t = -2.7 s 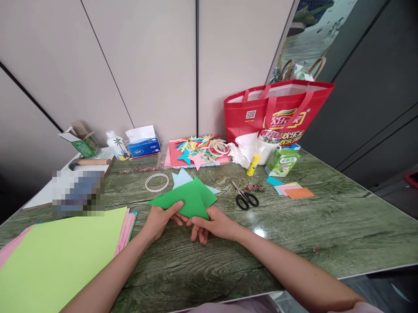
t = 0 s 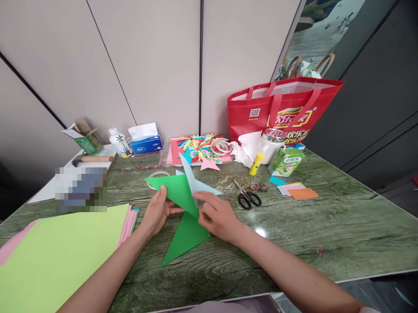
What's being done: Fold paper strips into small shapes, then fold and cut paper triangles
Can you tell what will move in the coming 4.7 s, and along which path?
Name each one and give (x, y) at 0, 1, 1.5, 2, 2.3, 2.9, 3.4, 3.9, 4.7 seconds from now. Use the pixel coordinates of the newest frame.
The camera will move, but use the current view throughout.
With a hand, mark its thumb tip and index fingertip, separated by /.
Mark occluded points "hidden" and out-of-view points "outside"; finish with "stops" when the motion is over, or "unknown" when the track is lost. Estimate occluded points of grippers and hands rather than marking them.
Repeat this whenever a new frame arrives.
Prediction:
green folded paper sheet: (178, 191) (191, 183) (184, 178) (176, 172) (193, 166) (197, 170) (191, 184) (185, 200) (184, 201)
light blue folded paper triangle: (189, 176) (175, 190) (178, 187) (178, 185) (184, 179) (185, 177) (193, 186) (167, 178) (192, 186)
left hand: (168, 185)/(178, 189) (173, 189)/(175, 190) (168, 188)/(169, 191) (165, 187)/(161, 189) (163, 186)/(159, 181) (161, 185)/(158, 180) (167, 191)/(164, 185) (170, 188)/(173, 183) (170, 191)/(166, 182)
right hand: (204, 211)/(201, 217) (193, 214)/(198, 211) (200, 202)/(201, 203) (202, 201)/(201, 200) (208, 192)/(207, 187) (212, 190)/(212, 186) (206, 194)/(204, 192) (210, 200)/(200, 200) (206, 196)/(206, 190)

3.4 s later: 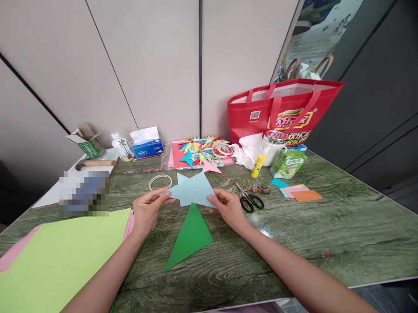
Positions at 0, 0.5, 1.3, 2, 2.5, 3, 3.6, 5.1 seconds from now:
green folded paper sheet: (193, 187) (187, 204) (186, 204) (187, 203) (199, 181) (194, 192) (190, 210) (191, 210)
light blue folded paper triangle: (195, 190) (169, 183) (194, 190) (174, 190) (161, 190) (160, 189) stops
left hand: (169, 195)/(166, 189) (172, 191)/(175, 187) (172, 194)/(168, 186) (172, 193)/(167, 186) (154, 185)/(147, 185) unknown
right hand: (208, 197)/(206, 195) (212, 204)/(202, 203) (208, 199)/(207, 193) (209, 197)/(210, 192) (221, 185)/(223, 185) (215, 191)/(214, 187) (202, 211)/(204, 190) (204, 205)/(202, 198)

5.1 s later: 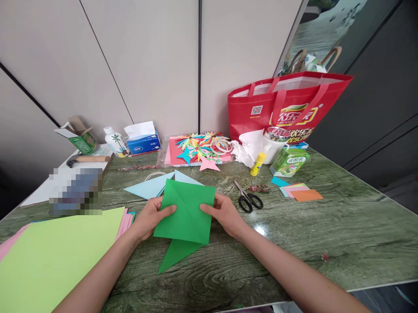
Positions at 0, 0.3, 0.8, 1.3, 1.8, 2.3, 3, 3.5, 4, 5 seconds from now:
green folded paper sheet: (186, 211) (185, 230) (188, 208) (189, 220) (189, 217) (193, 208) (190, 197) (193, 205) stops
left hand: (179, 208)/(180, 207) (178, 212)/(183, 207) (179, 207)/(182, 202) (182, 212)/(187, 209) (181, 223)/(189, 210) (183, 210)/(185, 194) (175, 201)/(177, 199) (177, 202)/(176, 206) (178, 202)/(175, 209) (174, 199)/(174, 196)
right hand: (200, 206)/(198, 198) (200, 216)/(197, 205) (200, 208)/(201, 200) (199, 212)/(197, 206) (201, 204)/(203, 193) (203, 204)/(207, 189) (206, 198)/(202, 195) (204, 201)/(204, 201) (203, 204)/(207, 202) (206, 199)/(208, 198)

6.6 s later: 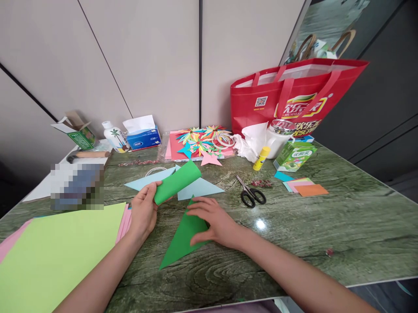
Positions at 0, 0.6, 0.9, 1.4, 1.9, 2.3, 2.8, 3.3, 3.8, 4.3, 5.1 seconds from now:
green folded paper sheet: (178, 182) (188, 212) (192, 198) (199, 221) (195, 229) (196, 239) (195, 233) (197, 236) (197, 238) (196, 240) (202, 208)
green folded paper triangle: (184, 238) (184, 238) (184, 238) (184, 238) (184, 238) (194, 282) (191, 277) (185, 273) hidden hidden hidden
left hand: (157, 183)/(161, 183) (162, 185)/(161, 175) (162, 187)/(175, 192) (192, 215)/(190, 202) (184, 203)/(182, 200) (192, 214)/(189, 202) (189, 205)/(187, 213) (190, 208)/(189, 211) (187, 204)/(191, 206) (188, 203)/(191, 208) (194, 217)/(194, 223)
right hand: (190, 244)/(186, 215) (205, 196)/(205, 182) (209, 193)/(210, 182) (207, 195)/(195, 194) (198, 214)/(198, 210) (196, 216)/(195, 213) (194, 216)/(191, 199) (196, 212)/(189, 200) (196, 215)/(189, 199) (196, 215)/(189, 208) (210, 191)/(208, 187)

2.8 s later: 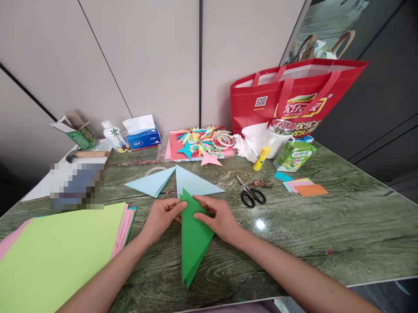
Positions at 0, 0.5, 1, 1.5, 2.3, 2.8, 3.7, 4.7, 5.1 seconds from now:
green folded paper sheet: (195, 233) (197, 235) (196, 238) (196, 240) (202, 208) (193, 192) (188, 186) (181, 183) (180, 183)
left hand: (189, 205)/(187, 213) (190, 208)/(189, 211) (187, 204)/(190, 206) (187, 203)/(190, 208) (193, 217)/(194, 223) (167, 191)/(177, 195) (172, 190)/(177, 203) (173, 193)/(171, 198) (172, 192)/(171, 196)
right hand: (194, 216)/(191, 199) (196, 212)/(189, 200) (196, 215)/(189, 199) (196, 215)/(189, 208) (210, 191)/(208, 187) (208, 193)/(210, 194) (202, 199)/(203, 194) (204, 201)/(204, 198) (205, 199)/(206, 197)

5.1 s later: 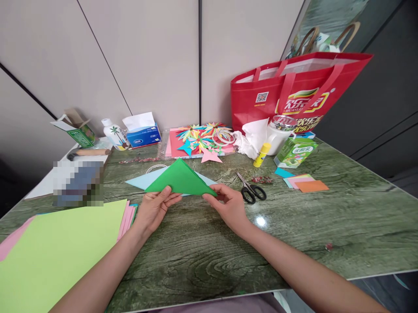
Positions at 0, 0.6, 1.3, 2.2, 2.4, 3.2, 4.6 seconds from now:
green folded paper sheet: (180, 180) (180, 180) (180, 180) (196, 195) (195, 194) (199, 200) (201, 198)
left hand: (172, 189)/(172, 193) (173, 190)/(172, 193) (172, 190)/(172, 193) (183, 196)/(176, 205) (181, 195)/(174, 206) (182, 196)/(177, 206) (171, 191)/(175, 191)

